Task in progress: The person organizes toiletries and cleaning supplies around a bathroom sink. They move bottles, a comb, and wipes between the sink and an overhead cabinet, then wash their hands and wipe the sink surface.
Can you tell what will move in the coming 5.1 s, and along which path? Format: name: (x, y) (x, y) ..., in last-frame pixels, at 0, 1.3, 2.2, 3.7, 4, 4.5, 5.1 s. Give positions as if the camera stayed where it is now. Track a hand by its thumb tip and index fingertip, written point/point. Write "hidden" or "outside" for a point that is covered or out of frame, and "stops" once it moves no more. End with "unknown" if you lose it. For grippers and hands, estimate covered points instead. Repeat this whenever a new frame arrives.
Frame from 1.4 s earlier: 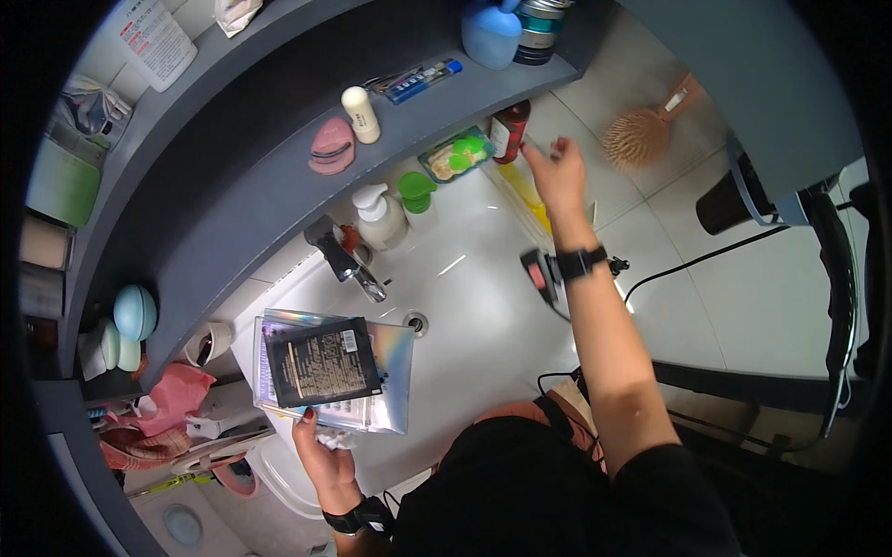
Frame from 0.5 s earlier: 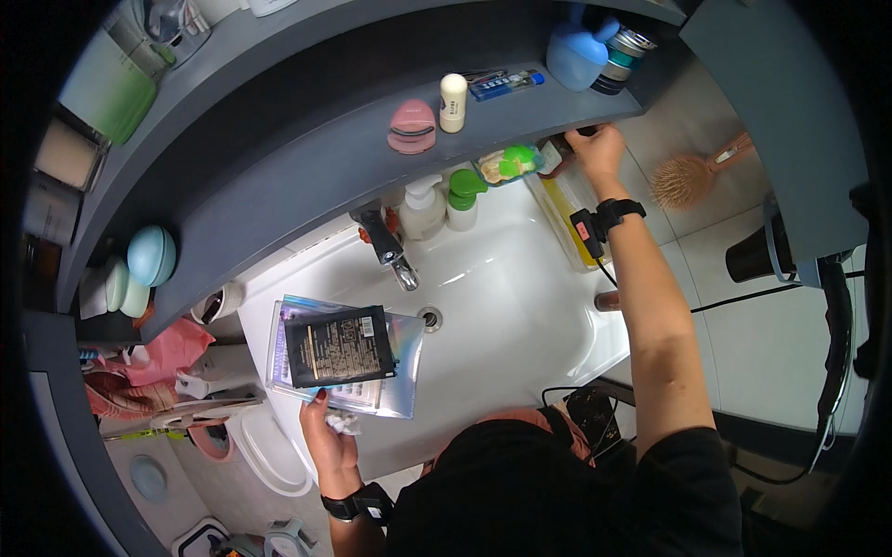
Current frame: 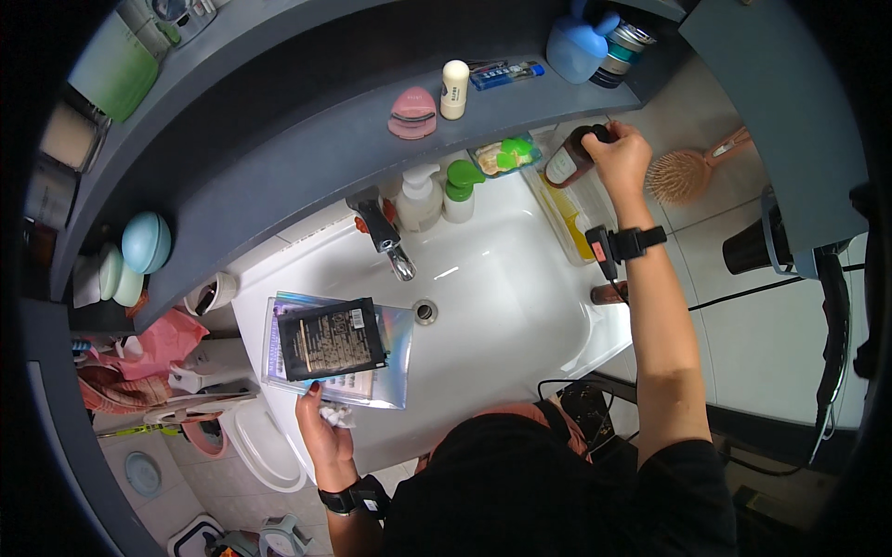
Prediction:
stack of face mask packets: (336, 347) (342, 377) (526, 276) (574, 153) (566, 151) (557, 150) (554, 150)
large brown bottle with red label: (574, 156) (402, 327) stops
crumpled white wipe: (336, 415) (332, 439) (485, 341) (464, 355) (455, 360) stops
left hand: (311, 386)/(315, 368) (319, 416)/(316, 394) (490, 286)/(494, 277) (463, 319)/(471, 319) (454, 327)/(461, 323) (446, 329)/(454, 326) (448, 328)/(456, 330)
right hand: (590, 134)/(605, 127) (415, 334)/(405, 309) (643, 308)/(600, 273) (592, 160)/(600, 126) (587, 147)/(585, 122) (566, 138)/(572, 121) (566, 149)/(566, 141)

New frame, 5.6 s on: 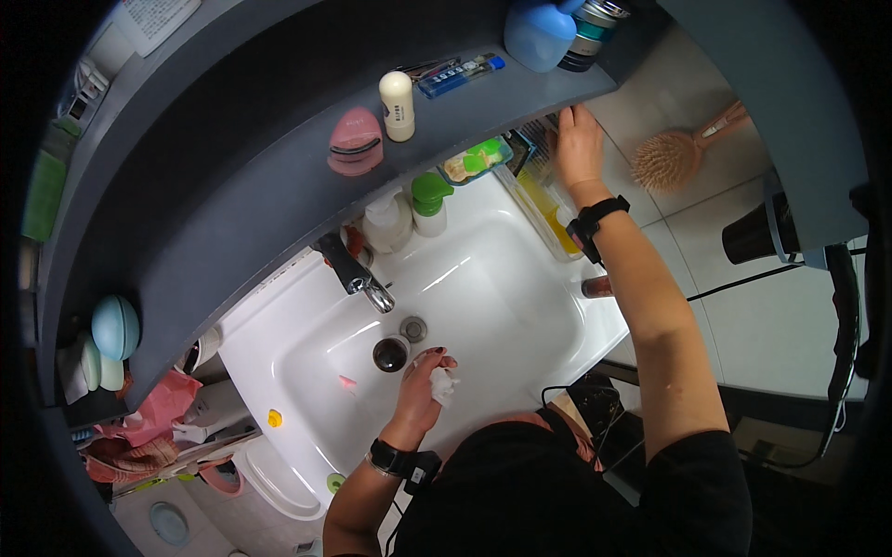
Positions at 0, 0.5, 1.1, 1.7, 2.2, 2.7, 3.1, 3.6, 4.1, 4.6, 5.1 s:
yellow comb: (546, 212) (546, 212) (538, 196) (559, 196) (624, 224) (605, 333) (613, 312) (612, 292) stops
right hand: (554, 132)/(558, 107) (559, 198)/(555, 189) (560, 231)/(559, 220) (582, 232)/(583, 221) (608, 268)/(609, 256) (615, 369)/(622, 349) (620, 333)/(624, 319) (629, 330)/(634, 312) (522, 166)/(547, 120) (564, 118)/(565, 105) (518, 164)/(528, 167)

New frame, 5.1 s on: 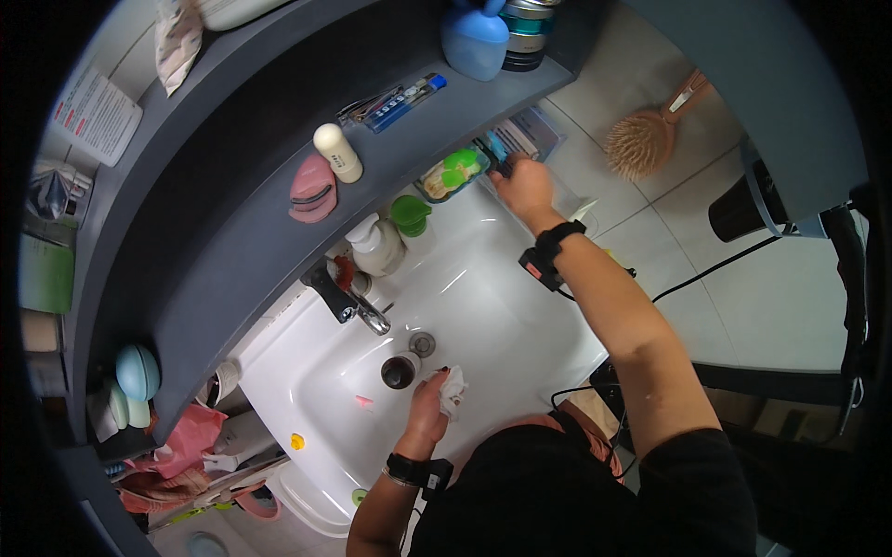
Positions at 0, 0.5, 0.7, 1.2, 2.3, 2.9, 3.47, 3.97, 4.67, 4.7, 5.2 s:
large brown bottle with red label: (399, 372) (399, 372) (399, 372) (399, 372) (399, 372) (399, 372) (399, 372) (432, 338) (547, 198) stops
small brown pump bottle: (609, 284) (609, 284) (609, 284) (609, 284) (600, 254) (548, 173) (546, 178) (546, 178) hidden hidden hidden
crumpled white wipe: (453, 391) (452, 392) (454, 389) (449, 386) (458, 387) (454, 395) (439, 411) (439, 404) (460, 390) (461, 390) (458, 398)
left hand: (442, 370)/(451, 371) (441, 370)/(450, 372) (444, 369)/(454, 370) (436, 368)/(447, 364) (448, 384)/(445, 371) (445, 395)/(439, 382) (433, 417)/(430, 409) (437, 415)/(434, 409) (456, 402)/(453, 395) stops
right hand: (500, 169)/(510, 171) (507, 178)/(525, 183) (522, 179)/(550, 182) (527, 187)/(537, 186) (622, 243)/(630, 236) (557, 161)/(569, 154) (410, 383)/(397, 351) (448, 339)/(445, 330) (577, 189)/(575, 166) (575, 183)/(572, 160) (560, 171)/(558, 156)

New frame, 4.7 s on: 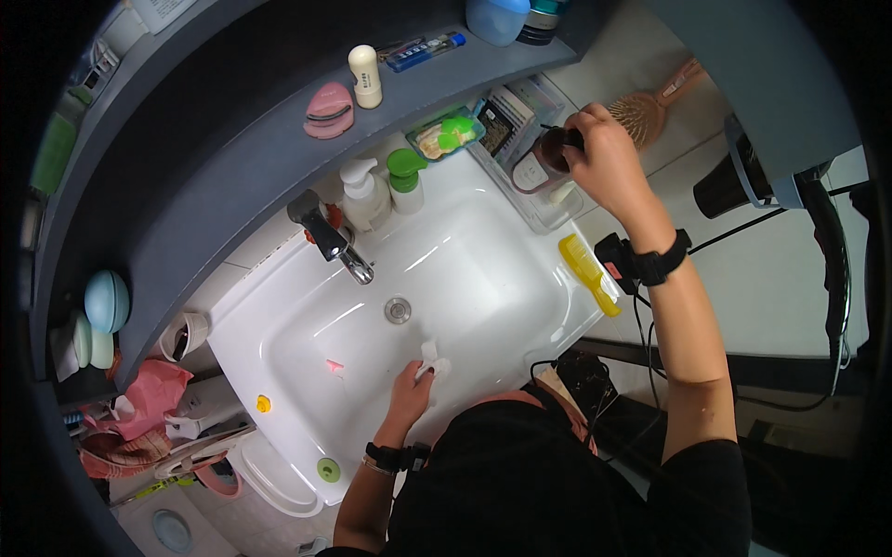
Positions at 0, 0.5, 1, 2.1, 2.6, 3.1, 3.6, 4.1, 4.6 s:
large brown bottle with red label: (544, 160) (537, 165) (539, 168) (551, 183) (546, 176) (550, 154) (558, 156) (491, 236) (324, 196)
small brown pump bottle: hidden hidden hidden (540, 154) (524, 165) (528, 158) (518, 158) stops
crumpled white wipe: (435, 359) (432, 368) (436, 326) hidden hidden hidden hidden hidden (289, 357)
left hand: (429, 373)/(426, 365) (428, 376)/(425, 369) (446, 321)/(439, 315) (537, 136)/(537, 135) (521, 152)/(524, 144) (518, 147)/(526, 129) (503, 193)/(499, 143) (495, 299)/(470, 247) (361, 353)/(266, 312)
right hand: (570, 151)/(570, 130) (555, 145)/(553, 131) (552, 162)/(549, 143) (553, 191)/(562, 158) (548, 191)/(562, 154) (549, 165)/(572, 132) (551, 163)/(573, 127) (498, 278)/(538, 147) (332, 362)/(278, 231)

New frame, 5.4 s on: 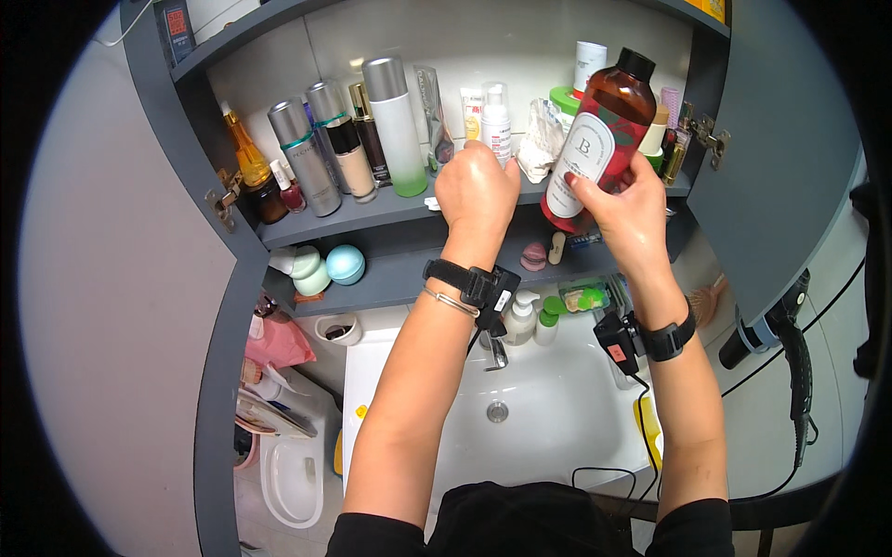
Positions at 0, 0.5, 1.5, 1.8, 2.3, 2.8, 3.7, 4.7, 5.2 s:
large brown bottle with red label: (599, 143) (547, 117) (501, 116) (502, 130) stops
crumpled white wipe: (432, 203) (397, 220) (393, 232) (388, 235) hidden hidden (476, 309) (518, 421) (502, 421)
white foam pump bottle with clear cap: (496, 125) (455, 133) (448, 139) (441, 139) (437, 153) stops
left hand: (509, 163)/(484, 167) (473, 174)/(449, 181) (462, 183)/(434, 185) (457, 183)/(426, 184) (448, 211)/(422, 200) (438, 222)/(419, 213) (457, 260)/(466, 260) (513, 420)/(520, 409) (495, 421)/(502, 411)
right hand: (576, 178)/(594, 150) (528, 145)/(547, 123) (502, 100)/(488, 84) (471, 74)/(471, 68) (449, 64)/(446, 61) (454, 67)/(447, 65) (500, 254)/(515, 212) (626, 299)/(633, 291) (649, 295)/(650, 285)

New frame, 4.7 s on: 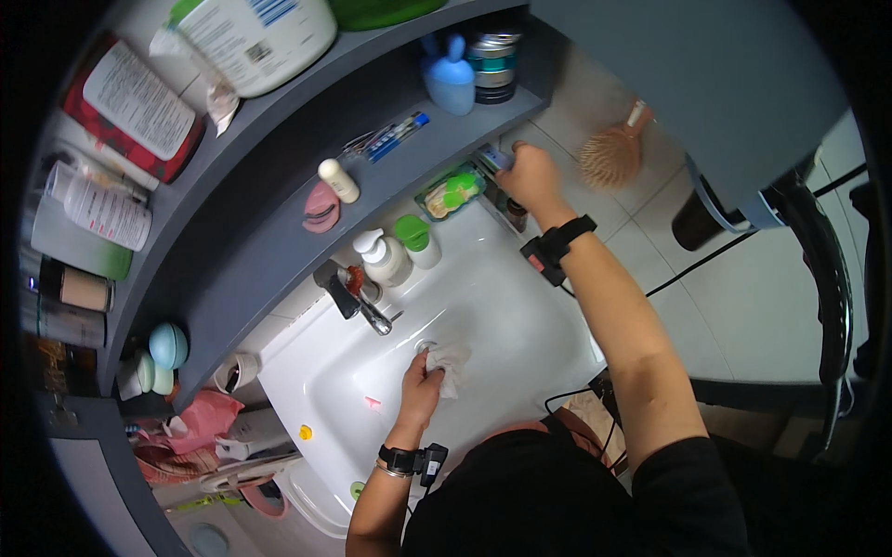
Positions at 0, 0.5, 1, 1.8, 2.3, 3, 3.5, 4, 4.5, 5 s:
stack of face mask packets: (491, 167) (503, 167) (510, 165) stops
small brown pump bottle: (516, 213) (516, 213) (516, 213) (540, 194) stops
crumpled white wipe: (447, 369) (433, 374) (429, 375) (433, 379) (416, 403) (413, 415) (429, 411) (459, 388) (494, 367) hidden
small pale tube: hidden hidden hidden hidden (566, 232) (525, 216) (520, 222) stops
round green scrubber: (357, 490) (357, 490) (357, 490) (357, 490) (357, 490) (357, 490) (357, 490) (362, 486) (450, 374) (569, 238)
left hand: (441, 372)/(443, 354) (426, 378)/(427, 362) (421, 380)/(423, 365) (425, 383)/(427, 369) (405, 394)/(409, 387) (402, 405)/(408, 400) (423, 408)/(424, 403) (374, 483)/(357, 480) (436, 375)/(441, 361) (567, 249)/(561, 231)
right hand: (507, 171)/(512, 157) (536, 153)/(533, 140) (555, 187)/(552, 164) (537, 209)/(553, 193) (584, 293)/(595, 282) (538, 216)/(543, 208) (511, 281)/(502, 270) (456, 388)/(450, 381) (499, 363)/(494, 351) (527, 359)/(530, 348)

